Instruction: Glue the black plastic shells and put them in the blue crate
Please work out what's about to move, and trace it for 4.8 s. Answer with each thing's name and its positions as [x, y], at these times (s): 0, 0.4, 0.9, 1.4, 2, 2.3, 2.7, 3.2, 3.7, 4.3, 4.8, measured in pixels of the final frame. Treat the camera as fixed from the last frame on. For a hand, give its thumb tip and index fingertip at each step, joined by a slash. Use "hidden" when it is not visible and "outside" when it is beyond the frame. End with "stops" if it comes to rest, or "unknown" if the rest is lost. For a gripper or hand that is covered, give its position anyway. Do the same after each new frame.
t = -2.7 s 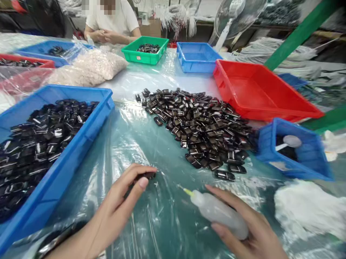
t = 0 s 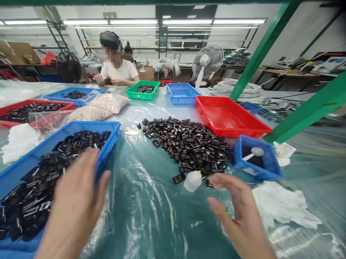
translucent glue bottle with yellow nozzle: [193, 181] [194, 187] [199, 189] [200, 191] [200, 212] [206, 228] [205, 226] [204, 229] stops
black plastic shell: [179, 178] [181, 179] [162, 196] [154, 210] [158, 206] [159, 206] [160, 209] [161, 215] [162, 217] stops
right hand: [211, 195]/[215, 177] [195, 192]/[193, 180] [198, 193]/[196, 181] [196, 196]/[194, 185] [197, 221]/[190, 197] [201, 236]/[192, 208] [202, 230]/[192, 208] [200, 236]/[188, 210] [200, 237]/[187, 211] [200, 242]/[186, 212] [200, 241]/[186, 211]

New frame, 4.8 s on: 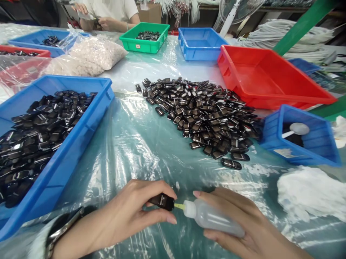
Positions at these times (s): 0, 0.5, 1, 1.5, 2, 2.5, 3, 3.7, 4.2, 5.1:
translucent glue bottle with yellow nozzle: [213, 218] [213, 218] [217, 216] [219, 211] [218, 209] [217, 208] [222, 207] [213, 164] stops
black plastic shell: [163, 201] [163, 200] [170, 195] [169, 190] [169, 191] [168, 192] [163, 181] [157, 170] [157, 173] [167, 192]
left hand: [177, 217]/[178, 203] [177, 215]/[178, 202] [163, 193]/[184, 187] [166, 193]/[181, 184] [166, 193]/[180, 187] [166, 195]/[179, 187] [164, 184]/[173, 176] [160, 175]/[164, 167] [159, 176]/[165, 166] [171, 197]/[176, 184]
right hand: [207, 226]/[194, 194] [207, 226]/[194, 195] [210, 220]/[200, 191] [214, 218]/[202, 189] [215, 216]/[201, 188] [211, 215]/[199, 186] [214, 211]/[205, 184] [223, 180]/[243, 164] [179, 187]/[172, 185] [183, 192]/[184, 198]

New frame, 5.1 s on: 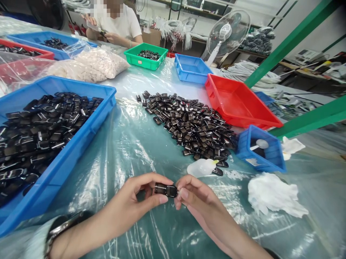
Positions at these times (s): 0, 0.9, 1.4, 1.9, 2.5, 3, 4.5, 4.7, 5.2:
translucent glue bottle with yellow nozzle: [201, 168] [201, 168] hidden hidden [202, 179] [203, 179] [206, 199] [206, 202] [205, 202]
black plastic shell: hidden hidden hidden hidden [162, 170] [155, 180] [156, 182] [157, 182] [157, 186]
left hand: [168, 195]/[172, 184] [150, 142]/[150, 123] [164, 86]/[161, 80] [170, 119]/[169, 113] [167, 176]/[170, 164] [163, 180]/[168, 171] [163, 182]/[163, 181] [165, 183]/[163, 182] [167, 190]/[164, 186]
right hand: [180, 188]/[180, 194] [203, 179]/[223, 152] unknown

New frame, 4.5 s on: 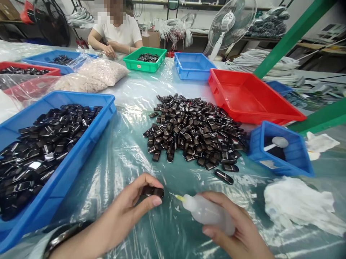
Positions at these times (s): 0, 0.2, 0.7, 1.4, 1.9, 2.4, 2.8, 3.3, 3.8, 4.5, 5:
translucent glue bottle with yellow nozzle: [208, 213] [208, 218] [208, 217] [207, 219] [206, 220] [207, 219] [208, 217] [207, 216] [208, 216] [218, 186] [212, 181]
black plastic shell: [154, 192] [154, 193] [155, 197] [158, 210] [157, 211] [157, 208] [161, 202] [161, 204] [161, 203] [160, 202] [159, 200]
left hand: [161, 193]/[162, 190] [162, 194]/[161, 192] [164, 202]/[162, 196] [169, 223]/[168, 208] [170, 224]/[166, 207] [165, 214]/[167, 204] [162, 206]/[174, 194] [165, 211]/[173, 202] [163, 210]/[172, 197] [160, 208]/[169, 197] [164, 205]/[168, 197]
right hand: [200, 220]/[197, 201] [200, 225]/[198, 203] [197, 222]/[197, 202] [201, 237]/[197, 198] [202, 236]/[196, 199] [199, 235]/[195, 200] [201, 229]/[196, 198] [204, 227]/[196, 198] [202, 228]/[198, 200] [214, 192]/[217, 177] [203, 210]/[201, 201]

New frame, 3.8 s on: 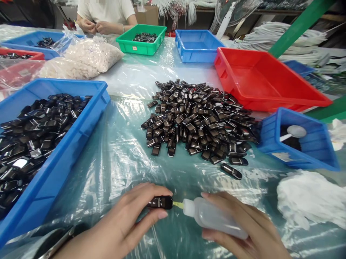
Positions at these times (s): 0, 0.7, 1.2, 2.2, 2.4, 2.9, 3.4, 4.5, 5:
translucent glue bottle with yellow nozzle: [214, 217] [227, 183] [219, 178] [219, 178] [219, 178] [219, 178] [219, 178] [214, 185] hidden
black plastic shell: [161, 202] [160, 201] [159, 199] [166, 219] [167, 221] [169, 236] hidden hidden hidden
black plastic shell: hidden hidden hidden hidden hidden hidden hidden [150, 184] [155, 178]
left hand: [163, 210]/[173, 196] [161, 208]/[170, 195] [164, 205]/[169, 195] [167, 223]/[186, 214] [167, 226]/[184, 224] [173, 244]/[184, 249] [81, 158]/[88, 119] [162, 183]/[153, 191] [159, 179]/[170, 172]
right hand: [208, 229]/[202, 198] [222, 189]/[226, 174] [209, 210]/[207, 202] [181, 219]/[182, 218] [181, 224]/[184, 226] [176, 244]/[188, 233] [256, 215]/[317, 218] [206, 189]/[205, 174] unknown

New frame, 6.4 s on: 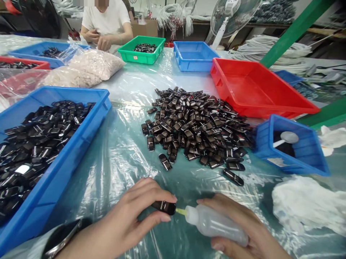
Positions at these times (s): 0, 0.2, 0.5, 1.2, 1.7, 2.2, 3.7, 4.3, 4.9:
translucent glue bottle with yellow nozzle: [216, 224] [216, 224] [216, 223] [216, 222] [216, 223] [216, 223] [213, 175] [211, 179] [211, 179]
black plastic shell: [165, 206] [165, 207] [165, 207] [164, 199] [167, 204] [166, 206] [144, 165] [142, 169] [164, 204]
left hand: [167, 213]/[177, 205] [167, 213]/[177, 205] [167, 213]/[177, 206] [160, 203]/[176, 203] [163, 208]/[183, 193] [165, 209]/[184, 193] [142, 165]/[154, 165] [145, 170]/[152, 162] [162, 206]/[176, 204]
right hand: [206, 233]/[198, 204] [207, 232]/[199, 205] [208, 235]/[200, 205] [206, 232]/[202, 202] [206, 234]/[200, 202] [207, 234]/[200, 204] [210, 185]/[212, 166] [165, 198]/[152, 197] [175, 207]/[179, 213]

